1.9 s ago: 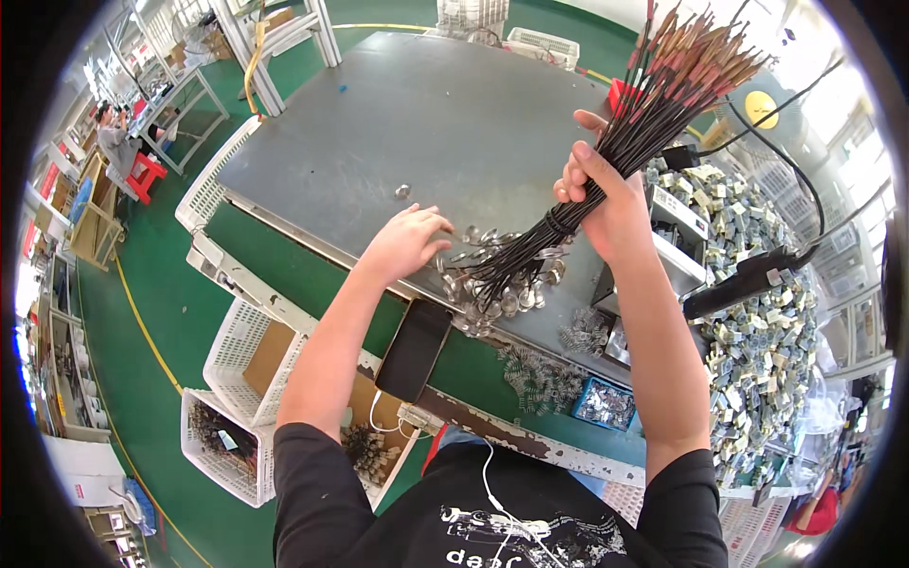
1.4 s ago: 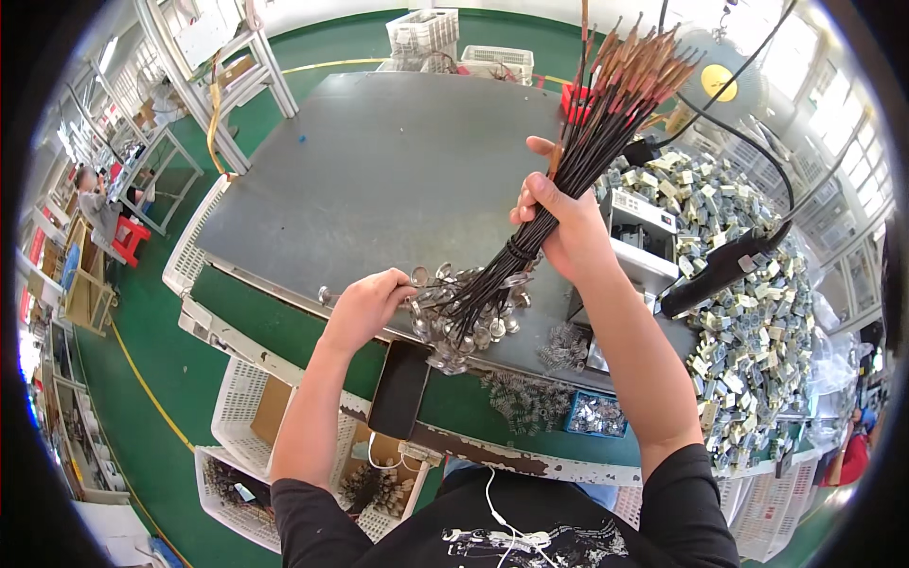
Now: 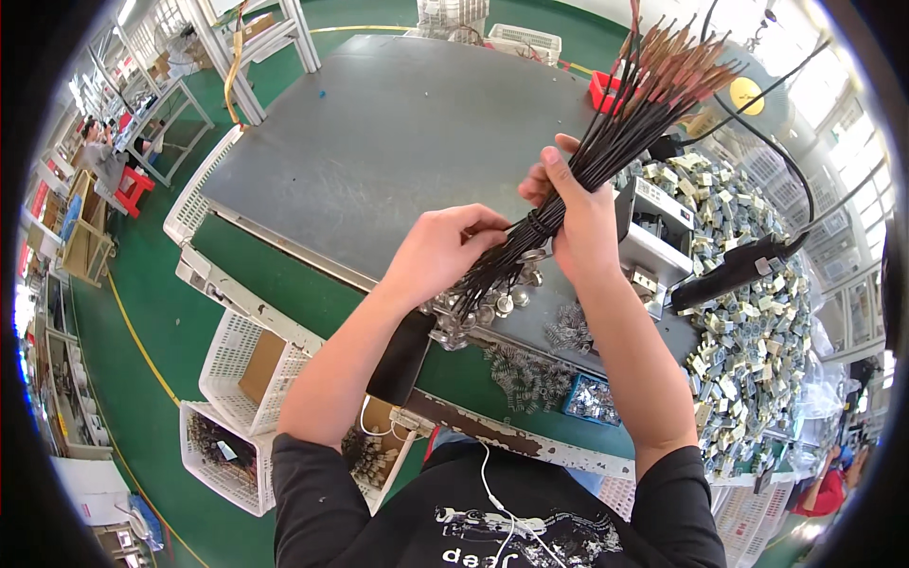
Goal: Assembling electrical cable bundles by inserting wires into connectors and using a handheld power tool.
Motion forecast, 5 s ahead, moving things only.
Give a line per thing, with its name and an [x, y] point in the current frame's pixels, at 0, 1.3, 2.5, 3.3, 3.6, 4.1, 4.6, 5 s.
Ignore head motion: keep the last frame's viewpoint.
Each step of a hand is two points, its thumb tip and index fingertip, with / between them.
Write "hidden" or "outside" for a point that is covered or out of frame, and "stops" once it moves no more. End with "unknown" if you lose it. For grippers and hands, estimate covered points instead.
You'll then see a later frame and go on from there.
bundle of black wires with copper tips and metal caps: [568, 196] [638, 291] [616, 226] [605, 152] [508, 173] [437, 174] [444, 176] [526, 171]
left hand: [495, 239]/[499, 226] [418, 298]/[395, 224] [412, 261]/[461, 268] [384, 256]/[379, 232] [514, 266]/[503, 236] [485, 190]/[485, 185] [476, 211]/[472, 202] [502, 258]/[502, 233]
right hand: [552, 145]/[557, 140] [695, 249]/[713, 214] [692, 114]/[691, 64] [592, 87]/[583, 88] [481, 132]/[481, 146] [517, 244]/[505, 223] [517, 227]/[530, 179] [498, 119]/[500, 104]

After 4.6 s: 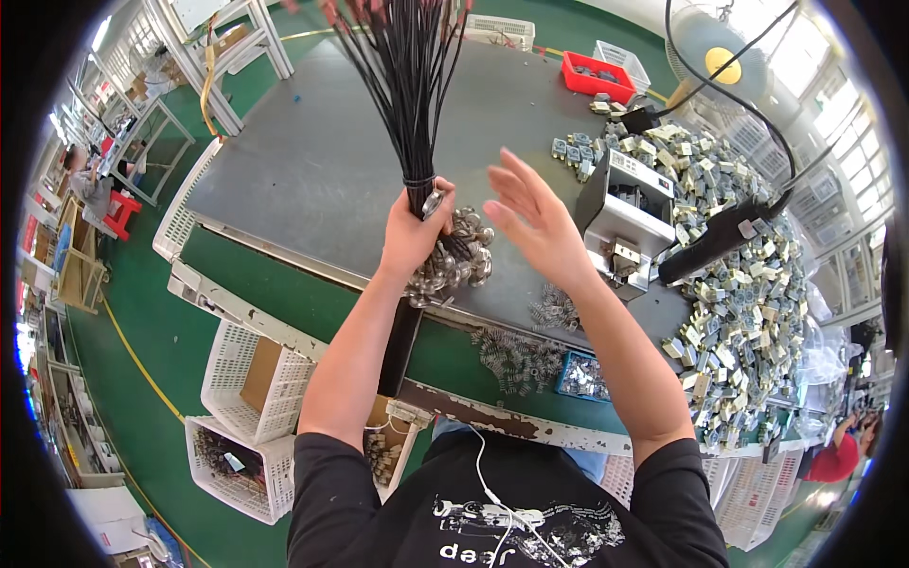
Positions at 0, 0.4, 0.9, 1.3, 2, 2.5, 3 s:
bundle of black wires with copper tips and metal caps: [418, 163] [495, 149] [527, 142] [546, 177] [568, 193] [575, 240] [529, 236]
left hand: [452, 195]/[448, 187] [481, 239]/[479, 215] [510, 272]/[504, 256] [516, 273]/[484, 247] [528, 307]/[504, 253] [470, 306]/[506, 287] [451, 244]/[448, 233]
right hand: [491, 207]/[502, 158] [457, 99]/[461, 85] [479, 84]/[489, 104] [530, 106]/[531, 129] [600, 109]/[586, 167] [585, 155]/[591, 221] [609, 112]/[608, 167]

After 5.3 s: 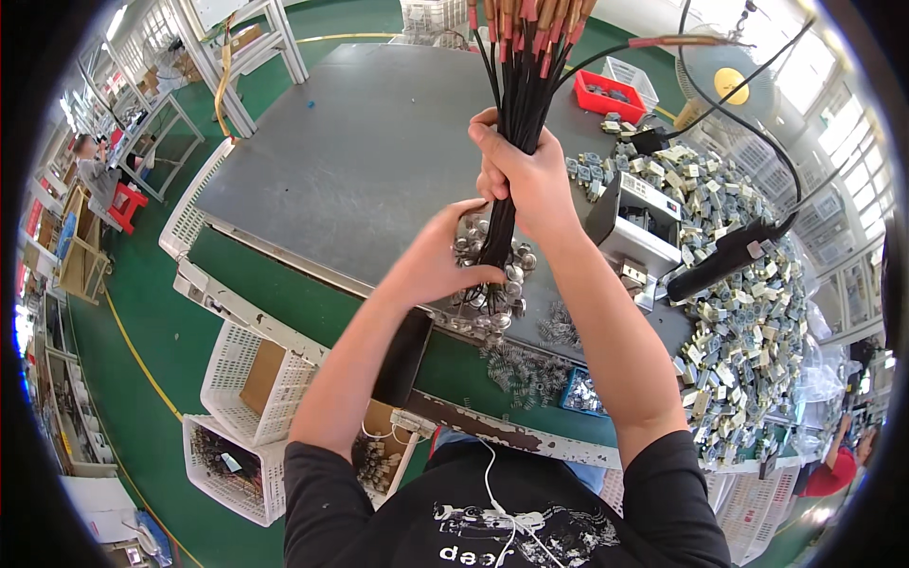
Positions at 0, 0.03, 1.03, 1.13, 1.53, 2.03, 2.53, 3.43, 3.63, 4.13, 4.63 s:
bundle of black wires with copper tips and metal caps: [514, 163] [511, 164] [669, 268] [665, 247] [528, 251] [504, 247] [502, 245] [488, 256] stops
left hand: [496, 253]/[484, 218] [501, 254]/[486, 215] [473, 290]/[486, 263] [468, 293]/[481, 268] [482, 237]/[476, 151] [484, 214]/[460, 145] [448, 191]/[425, 155] [457, 194]/[434, 179] [461, 183]/[441, 178] [448, 187]/[439, 175] [436, 206]/[428, 177]
right hand: [466, 135]/[471, 130] [464, 134]/[469, 129] [676, 250]/[696, 230] [651, 229]/[655, 204] [496, 313]/[470, 301] [483, 332]/[440, 313] [469, 309]/[424, 273] [466, 308]/[422, 277] [462, 303]/[421, 273] [463, 295]/[428, 274] [463, 308]/[424, 296]

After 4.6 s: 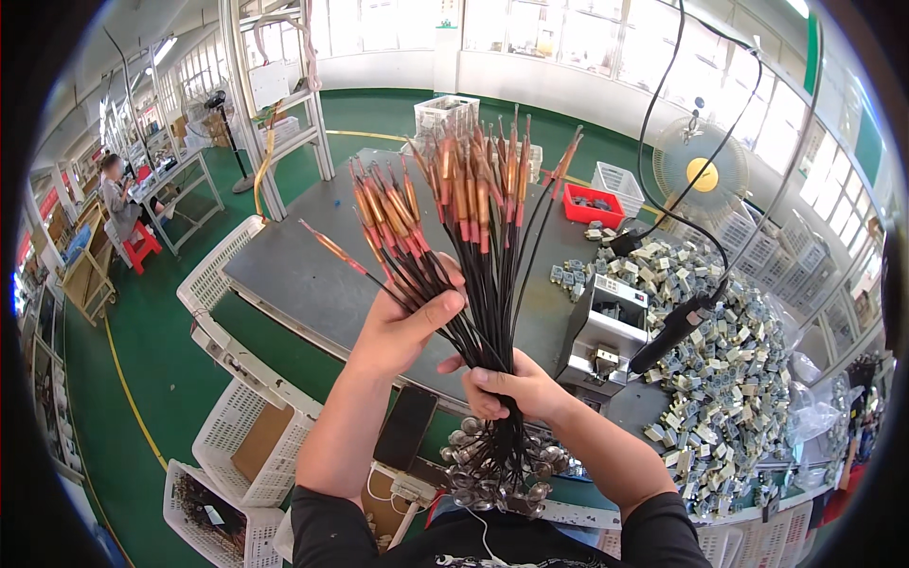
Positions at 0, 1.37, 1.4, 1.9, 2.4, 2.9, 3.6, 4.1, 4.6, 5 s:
bundle of black wires with copper tips and metal caps: [486, 334] [560, 315] [562, 311] [536, 314] [492, 340] [436, 329] [451, 356] [453, 363] stops
left hand: [457, 300]/[452, 282] [387, 354]/[428, 329] [385, 350]/[425, 325] [406, 336]/[402, 291] [486, 340]/[498, 276] [378, 370]/[390, 343] [365, 421]/[356, 400] [370, 419]/[367, 410] stops
right hand: [469, 374]/[439, 368] [551, 279]/[550, 275] [551, 271]/[551, 270] [501, 345]/[491, 335] [481, 419]/[468, 422] [461, 330]/[449, 315] [465, 348]/[458, 343] [471, 356]/[458, 349] [472, 358]/[457, 350] [472, 358]/[448, 341]

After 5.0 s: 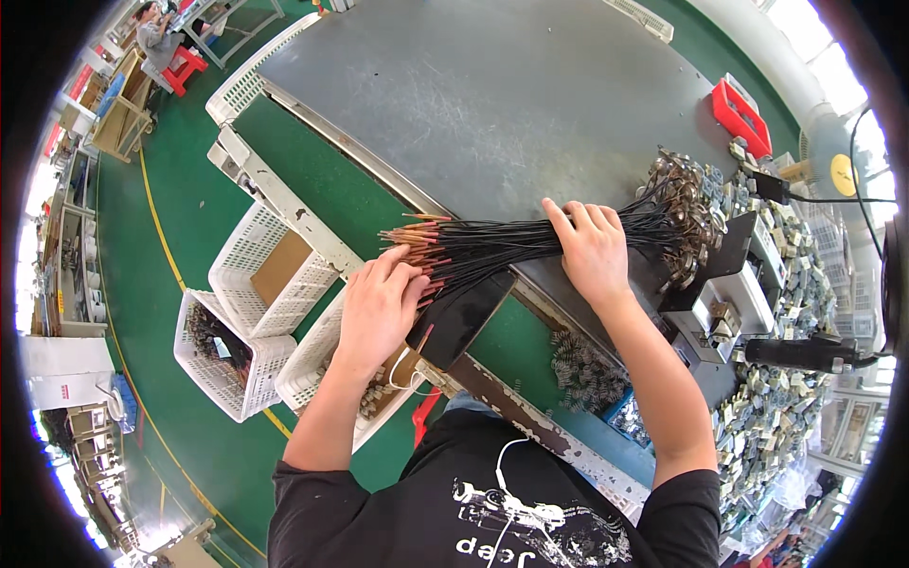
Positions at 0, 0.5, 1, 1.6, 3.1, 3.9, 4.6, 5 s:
bundle of black wires with copper tips and metal caps: [548, 239] [550, 241] [547, 243] [551, 245] [539, 209] stops
left hand: [420, 282]/[413, 275] [418, 268]/[416, 248] [419, 294]/[420, 276] [426, 306]/[418, 265] [431, 267]/[427, 246] [424, 289]/[430, 269] [426, 278]/[424, 244] [418, 231]/[421, 220]
right hand: [574, 233]/[551, 201] [571, 237]/[549, 207] [567, 238]/[550, 212] [565, 238]/[552, 218] [519, 206]/[529, 186] [516, 201]/[530, 197] stops

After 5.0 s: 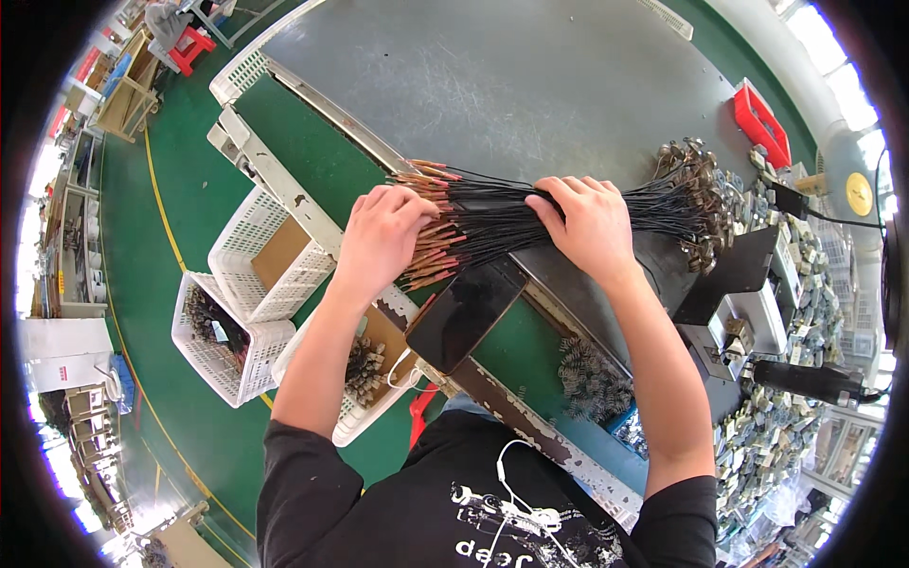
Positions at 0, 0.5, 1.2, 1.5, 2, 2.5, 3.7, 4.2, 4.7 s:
bundle of black wires with copper tips and metal caps: [554, 212] [554, 214] [758, 178] [761, 251] [787, 283] [784, 280] [783, 285] [723, 148] [726, 155]
left hand: [425, 224]/[428, 212] [423, 218]/[422, 202] [560, 266]/[588, 205] [772, 246]/[779, 127] [820, 236]/[833, 154] [817, 206]/[814, 129] [823, 210]/[826, 129] [815, 210]/[774, 27] [836, 176]/[809, 104]
right hand: [532, 203]/[548, 193] [574, 237]/[553, 183] [737, 114]/[735, 114] [727, 268]/[712, 255] [730, 358]/[674, 323] [771, 327]/[658, 305] [766, 325]/[655, 311] [667, 176]/[685, 166] [599, 224]/[613, 193]

